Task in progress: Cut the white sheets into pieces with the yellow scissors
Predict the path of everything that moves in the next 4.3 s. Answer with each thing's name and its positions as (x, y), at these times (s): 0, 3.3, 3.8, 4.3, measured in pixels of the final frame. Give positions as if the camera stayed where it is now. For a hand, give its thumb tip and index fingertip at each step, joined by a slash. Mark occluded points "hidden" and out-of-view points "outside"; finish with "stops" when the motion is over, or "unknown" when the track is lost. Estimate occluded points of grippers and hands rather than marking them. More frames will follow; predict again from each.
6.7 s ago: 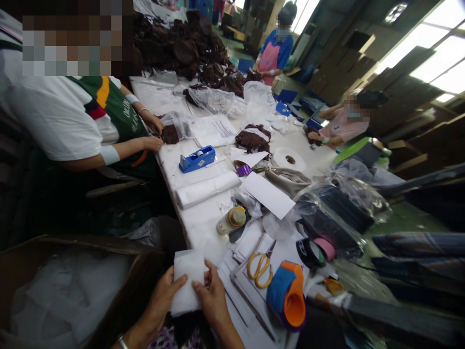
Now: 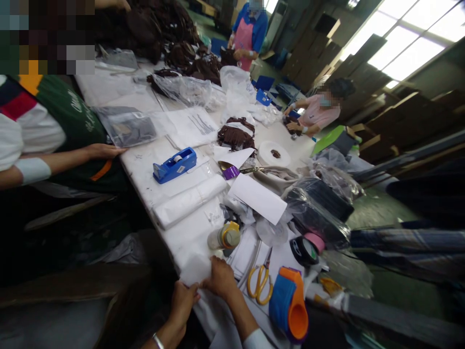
small stack of white sheet pieces: (195, 271) hidden (201, 224) (201, 224)

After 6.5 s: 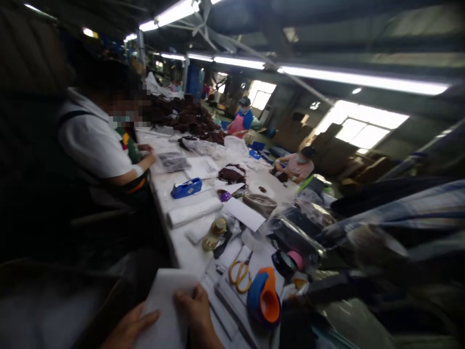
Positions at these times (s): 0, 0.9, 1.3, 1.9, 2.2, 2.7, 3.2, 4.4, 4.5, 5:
folded white sheet: (169, 308) (140, 304) (143, 298) (130, 317) (131, 317) (157, 307) (184, 296) (153, 278) (152, 278) (135, 281)
yellow-handled scissors: (241, 272) (241, 272) (241, 272) (241, 272) (241, 272) (241, 272) (241, 272) (240, 269) (239, 268) (236, 281)
right hand: (176, 294)/(178, 286) (157, 287)/(159, 287) (158, 288)/(158, 285) (155, 321)/(137, 310) (148, 325)/(134, 308) (166, 309)/(167, 305) (185, 308)/(181, 310) (241, 269)/(246, 265) (241, 271)/(247, 266) (229, 271)/(238, 268)

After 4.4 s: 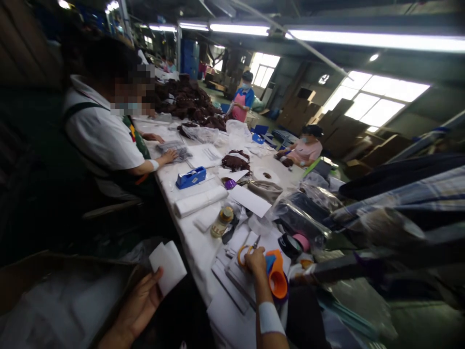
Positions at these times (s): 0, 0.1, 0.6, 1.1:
folded white sheet: (168, 267) (166, 266) (152, 270) (159, 262)
yellow-handled scissors: (248, 253) (247, 253) (246, 265) (191, 309)
left hand: (168, 273)/(168, 263) (165, 271)/(166, 263) (150, 274)/(149, 263) (157, 268)/(156, 258)
right hand: (249, 254)/(254, 249) (249, 255)/(256, 250) (239, 257)/(247, 253) (199, 306)/(176, 318)

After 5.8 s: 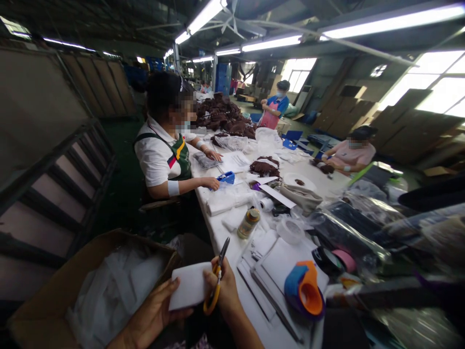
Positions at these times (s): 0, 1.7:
folded white sheet: (190, 285) (197, 257)
left hand: (182, 279)/(188, 276) (202, 259)/(200, 255)

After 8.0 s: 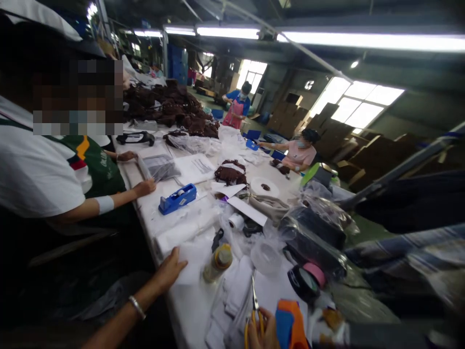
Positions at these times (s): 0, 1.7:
left hand: (184, 263)/(183, 254) outside

